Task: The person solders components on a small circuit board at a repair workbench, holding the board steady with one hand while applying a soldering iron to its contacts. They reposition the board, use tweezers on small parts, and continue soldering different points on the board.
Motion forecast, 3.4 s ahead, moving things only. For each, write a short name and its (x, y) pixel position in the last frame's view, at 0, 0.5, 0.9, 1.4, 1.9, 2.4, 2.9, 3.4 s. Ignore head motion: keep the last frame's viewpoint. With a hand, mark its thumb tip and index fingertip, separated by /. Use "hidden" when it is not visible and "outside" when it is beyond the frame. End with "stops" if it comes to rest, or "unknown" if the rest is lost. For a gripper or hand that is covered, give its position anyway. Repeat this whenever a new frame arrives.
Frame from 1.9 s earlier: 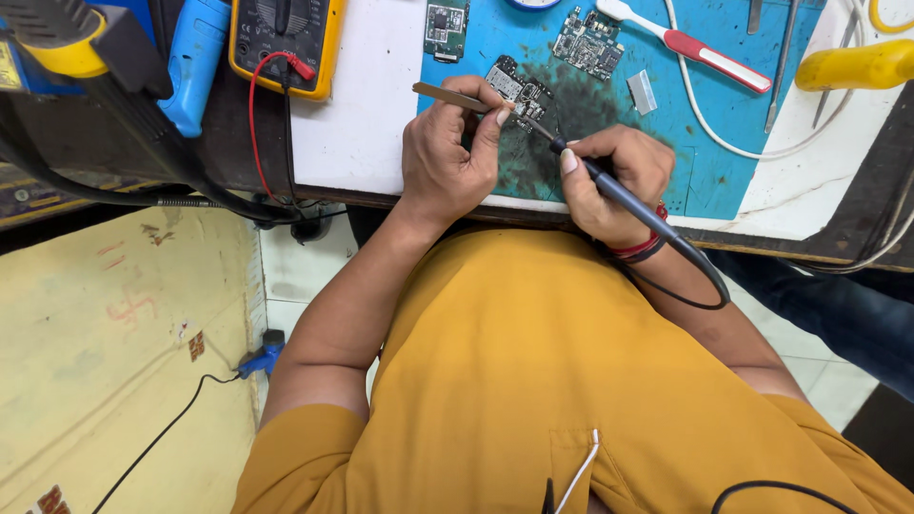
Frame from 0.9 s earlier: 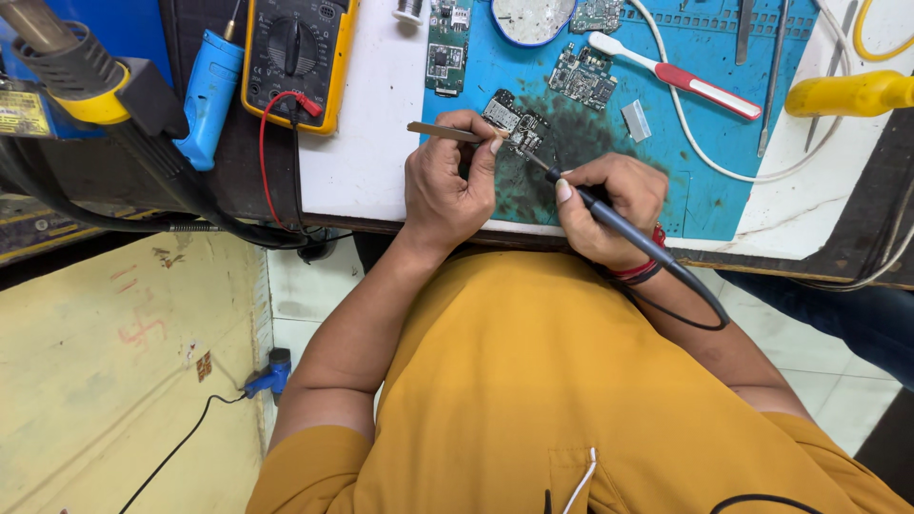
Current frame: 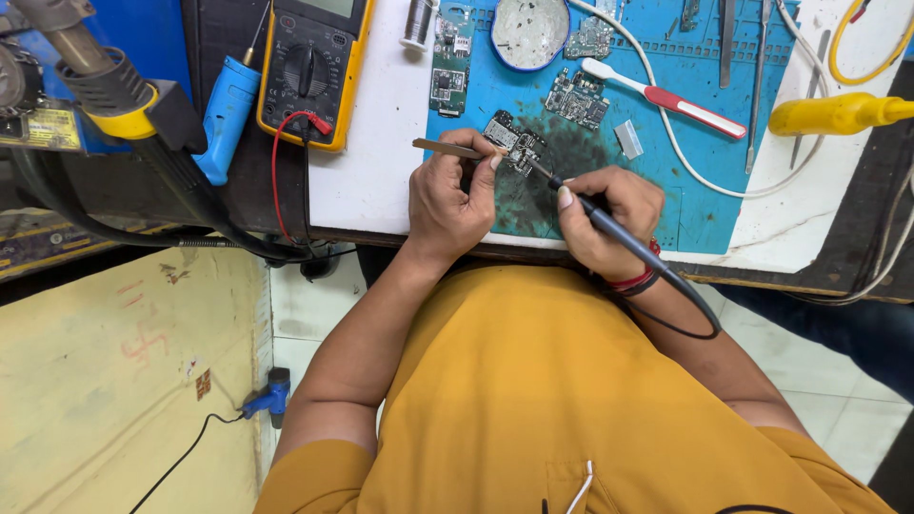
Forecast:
right hand: (565, 189)/(572, 189) (563, 190)/(572, 189) (573, 180)/(582, 175) (574, 182)/(584, 173) (567, 197)/(577, 193) (568, 197)/(579, 192) (564, 197)/(574, 191) (554, 198)/(564, 192)

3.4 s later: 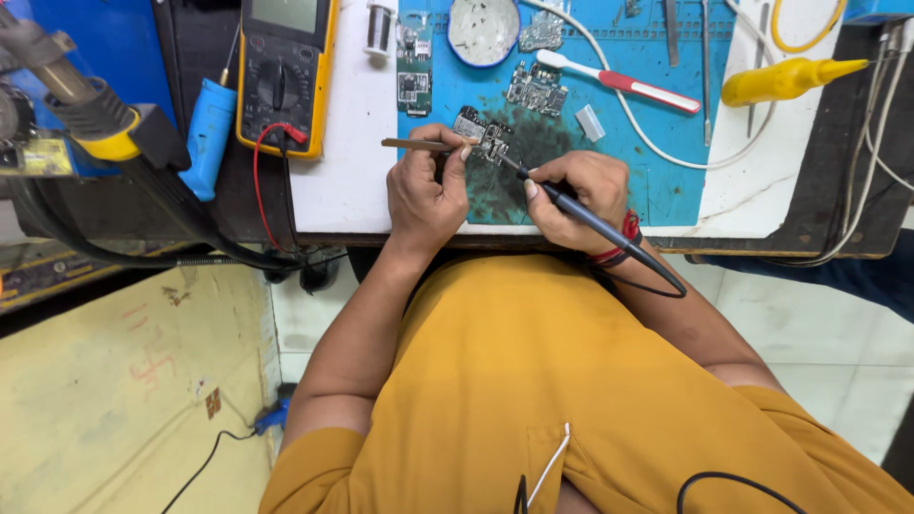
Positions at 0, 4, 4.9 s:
flat metal tweezers: (426, 146) (388, 140) (388, 140)
left hand: (463, 148)/(454, 140) outside (496, 177)/(486, 150)
right hand: (532, 186)/(541, 179) (544, 170)/(554, 158) (534, 193)/(546, 188)

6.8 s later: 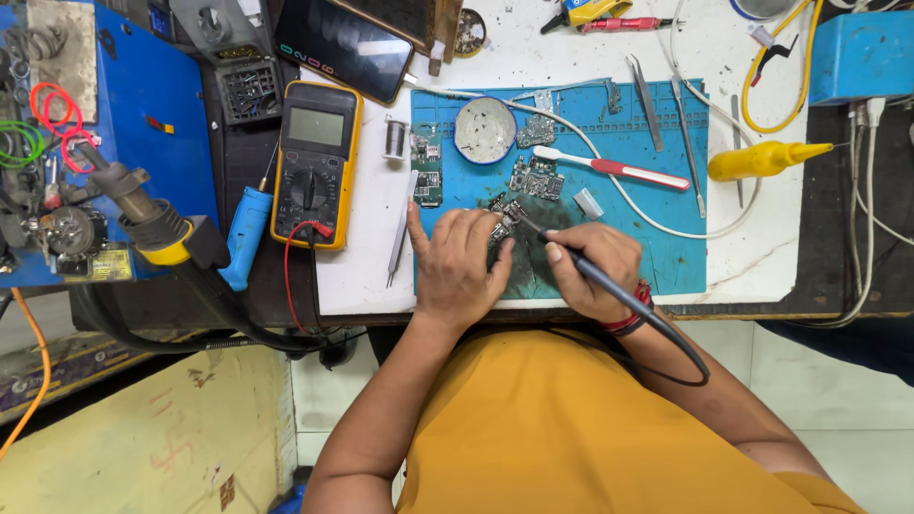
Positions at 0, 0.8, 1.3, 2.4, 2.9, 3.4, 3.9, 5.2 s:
left hand: (507, 245)/(493, 218) (503, 247)/(502, 235) stops
right hand: (551, 244)/(555, 236) (538, 245)/(543, 237) stops

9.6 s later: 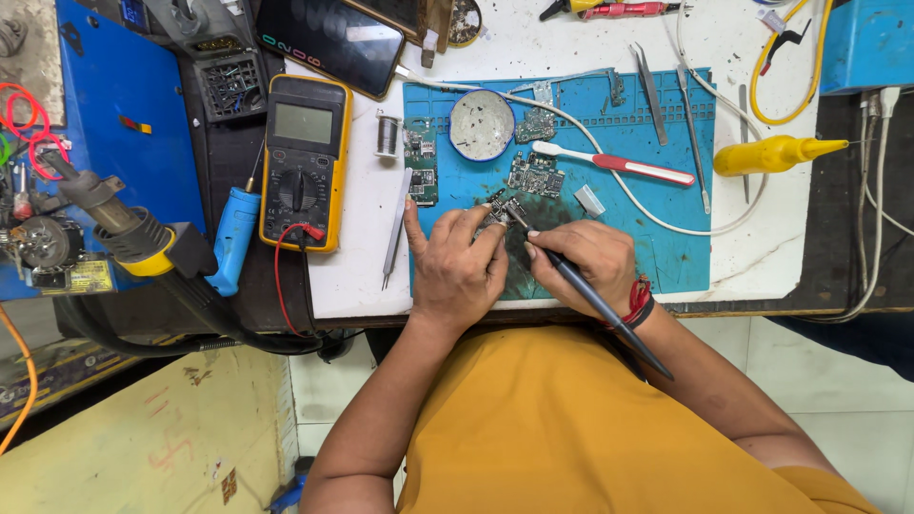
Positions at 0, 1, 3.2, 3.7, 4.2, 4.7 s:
dark blue soldering iron: (573, 277) (591, 265) (583, 274) stops
small black circuit board: (500, 210) (492, 227) (511, 232) stops
left hand: (499, 244)/(499, 230) (503, 257)/(481, 204) (517, 263)/(498, 198) stops
right hand: (533, 247)/(535, 236) (546, 240)/(557, 226) (539, 246)/(546, 242) stops

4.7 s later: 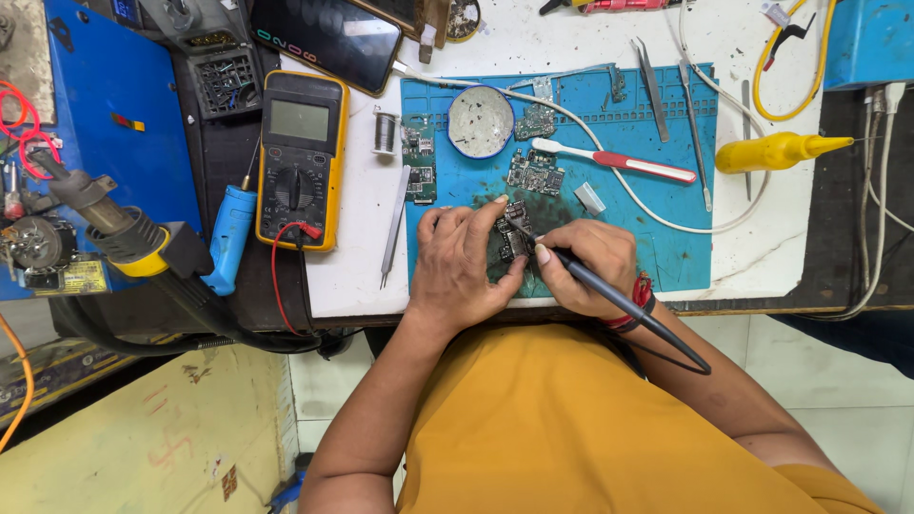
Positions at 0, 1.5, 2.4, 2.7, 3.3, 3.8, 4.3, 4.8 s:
left hand: (520, 261)/(500, 197) (519, 260)/(500, 197) (519, 259)/(500, 196) (518, 259)/(499, 196) (519, 259)/(497, 198) (523, 262)/(508, 231) stops
right hand: (541, 248)/(548, 245) (542, 245)/(548, 239) (538, 246)/(544, 239) (538, 246)/(543, 240) (543, 243)/(549, 237) (541, 241)/(557, 227) (541, 239)/(550, 237) (538, 240)/(547, 236)

